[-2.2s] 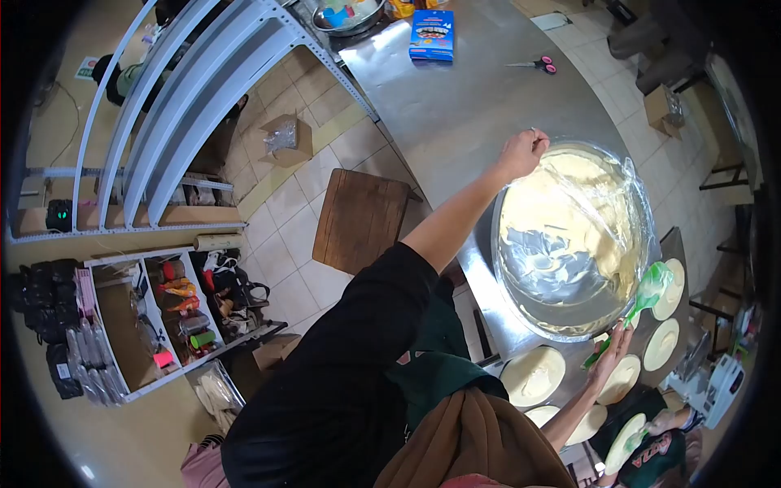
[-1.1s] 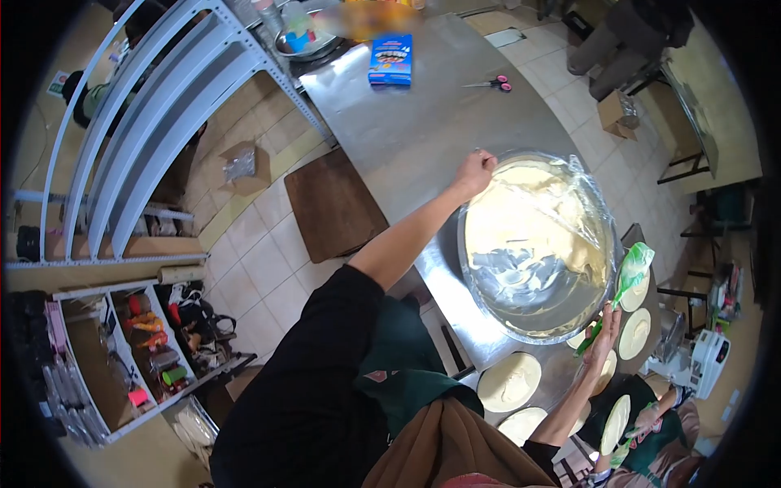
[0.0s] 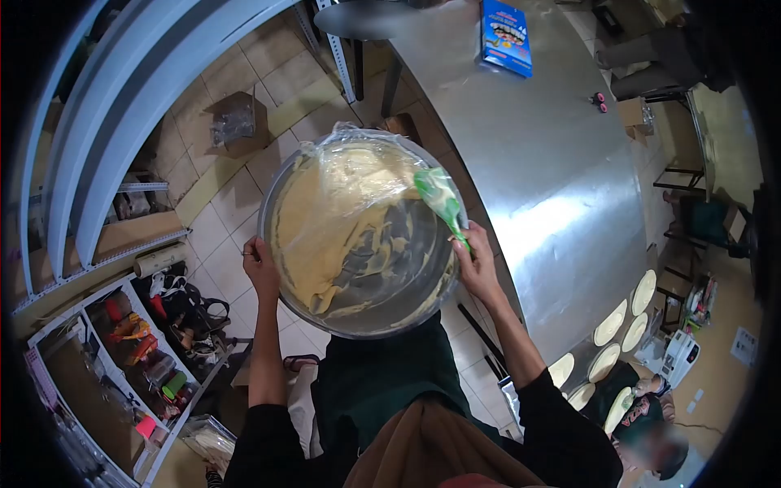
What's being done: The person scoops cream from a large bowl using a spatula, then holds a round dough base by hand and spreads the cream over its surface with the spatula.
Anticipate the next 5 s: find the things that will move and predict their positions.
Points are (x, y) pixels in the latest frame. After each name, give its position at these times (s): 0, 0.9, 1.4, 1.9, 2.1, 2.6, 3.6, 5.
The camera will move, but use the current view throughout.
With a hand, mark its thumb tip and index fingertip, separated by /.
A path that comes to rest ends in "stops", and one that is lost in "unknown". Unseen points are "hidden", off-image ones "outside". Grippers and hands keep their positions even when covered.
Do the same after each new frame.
large steel bowl of cream: (361, 234) (376, 178) stops
green spatula: (449, 215) (433, 170) (425, 211) (454, 217) (468, 222) (422, 209) (393, 196) (472, 229)
clear plastic wrap: (348, 177) (366, 133) (376, 127) (394, 167) (394, 181) (389, 195) (386, 195) (384, 189)
left hand: (260, 240)/(262, 239) (305, 163)/(299, 160) (359, 126)/(354, 126) (398, 209)/(400, 203) (420, 238)/(419, 234) (416, 257)/(430, 244) (412, 260)/(431, 243) (367, 279)/(369, 271)
right hand: (457, 244)/(454, 236) (443, 190)/(444, 188) (431, 225)/(434, 216) (463, 247)/(465, 235) (472, 246)/(473, 239) (435, 226)/(439, 221) (414, 206)/(401, 183) (475, 247)/(484, 229)

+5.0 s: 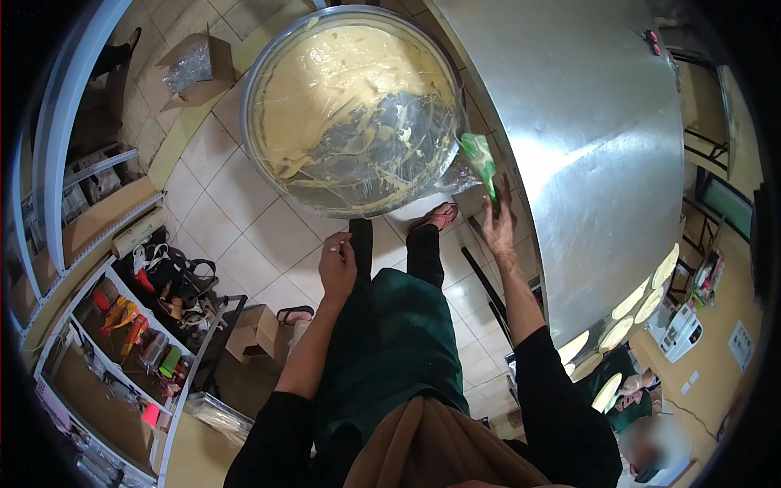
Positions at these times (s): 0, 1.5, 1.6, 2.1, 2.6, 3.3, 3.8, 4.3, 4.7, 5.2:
green spatula: (486, 174) (590, 363) (591, 367) (588, 364) (594, 363) (556, 401) (557, 383) (552, 377) (560, 383) (587, 425)
round dough base: (574, 346) (574, 346) (574, 346) (574, 346) (574, 346) (574, 346) (563, 356) (568, 365) (565, 354) hidden
left hand: (345, 243)/(346, 233) (309, 257)/(312, 257) (309, 260)/(311, 259) (306, 253)/(301, 252) (301, 271)/(300, 268) (534, 356)/(520, 344) (546, 349)/(541, 340) (573, 348)/(568, 349) (569, 345)/(564, 341) unknown
right hand: (489, 199)/(502, 176) (561, 382)/(568, 367) (564, 383)/(573, 368) (562, 382)/(572, 360) (571, 380)/(567, 362) (536, 410)/(541, 401) (540, 396)/(545, 390) (538, 389)/(543, 382) (542, 400)/(551, 393) (568, 435)/(587, 431)

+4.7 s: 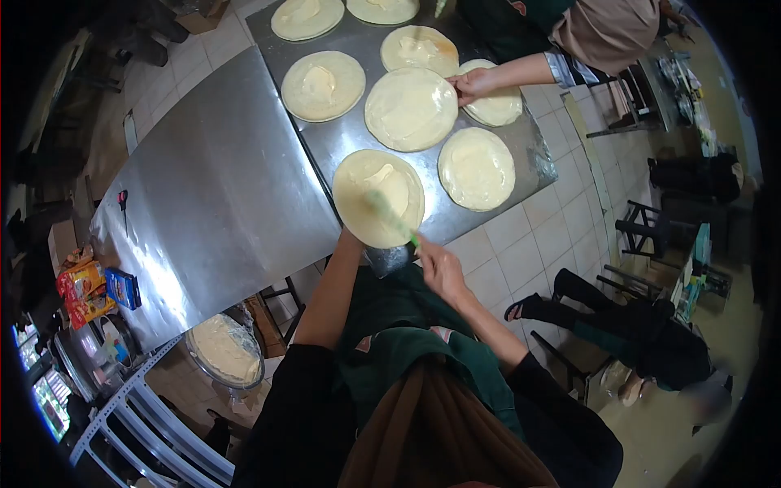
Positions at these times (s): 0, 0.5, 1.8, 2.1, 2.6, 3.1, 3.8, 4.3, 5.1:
green spatula: (397, 222) (342, 273) (387, 243) (408, 213) (371, 254) (376, 248) (439, 157) (411, 298) (336, 357)
round dough base: (378, 198) hidden (312, 214) (310, 206) (284, 191) (296, 177) (287, 205) (282, 224) hidden
right hand: (423, 251)/(418, 233) (400, 283)/(369, 262) (444, 262)/(419, 244) (459, 255)/(436, 238) (405, 282)/(390, 260) (437, 264)/(419, 250) (444, 224)/(424, 186) (448, 321)/(426, 308) (391, 346)/(360, 342)

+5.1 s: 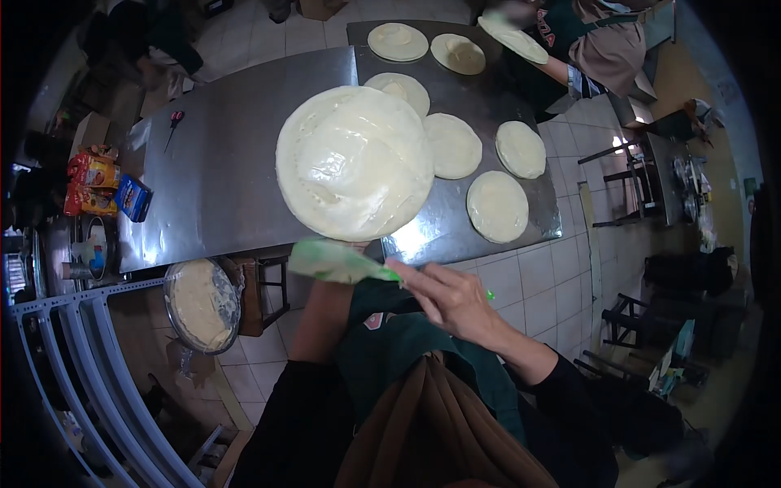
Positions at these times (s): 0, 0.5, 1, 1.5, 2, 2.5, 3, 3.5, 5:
green spatula: (372, 270) (446, 185) (488, 130) (405, 241) (441, 200) (462, 168) (456, 222) (404, 253) (462, 186)
right hand: (424, 275)/(405, 253) (457, 243)/(450, 232) (480, 187)/(478, 161) (452, 260)/(444, 229) (462, 254)/(465, 224) (465, 218)/(458, 192) (460, 262)/(460, 237) (435, 271)/(426, 243) (469, 232)/(469, 209)

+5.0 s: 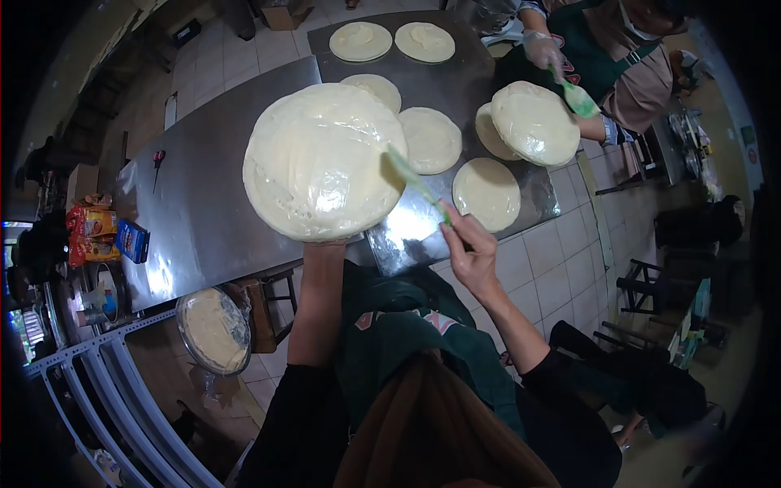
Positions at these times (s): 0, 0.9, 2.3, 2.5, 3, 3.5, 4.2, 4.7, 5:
green spatula: (425, 193) (387, 216) (439, 147) (365, 282) (407, 166) (361, 287) (372, 282) (420, 176) (391, 233)
round dough base: hidden (338, 149) (321, 161) hidden hidden hidden hidden (316, 181) (321, 177)
right hand: (439, 240)/(435, 216) (440, 252)/(422, 225) (446, 206)/(442, 180) (417, 288)/(395, 266) (430, 230)/(414, 202) (417, 283)/(390, 265) (425, 284)/(408, 268) (420, 233)/(414, 208) (421, 264)/(415, 243)

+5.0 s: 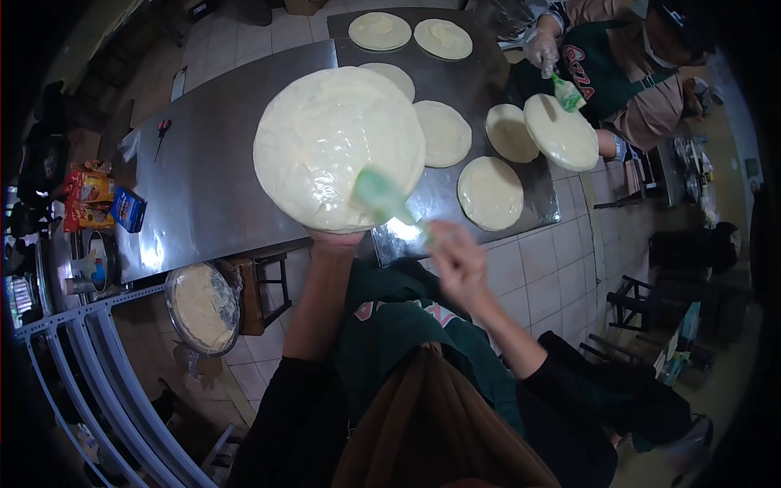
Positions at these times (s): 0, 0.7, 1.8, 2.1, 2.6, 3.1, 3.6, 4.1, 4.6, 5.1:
green spatula: (404, 215) (396, 233) (384, 261) (408, 219) (413, 198) (411, 213) (368, 242) (437, 170) (485, 120) (468, 133)
round dough base: (339, 150) (336, 137) (334, 143) (333, 142) (342, 146) (331, 146) (321, 147) (328, 125) (335, 109) hidden
left hand: (289, 193)/(335, 151) (282, 184)/(321, 144) (289, 184)/(323, 156) (291, 179)/(324, 153) (286, 187)/(318, 159) (273, 191)/(311, 151) (272, 195)/(309, 157) (272, 165)/(315, 122) (275, 164)/(320, 115) unknown
right hand: (430, 249)/(427, 227) (414, 253)/(410, 228) (423, 265)/(413, 244) (433, 239)/(428, 218) (440, 226)/(436, 199) (445, 253)/(443, 231) (416, 258)/(405, 231) (436, 216)/(436, 194) (464, 172)/(460, 142) (446, 192)/(445, 161)

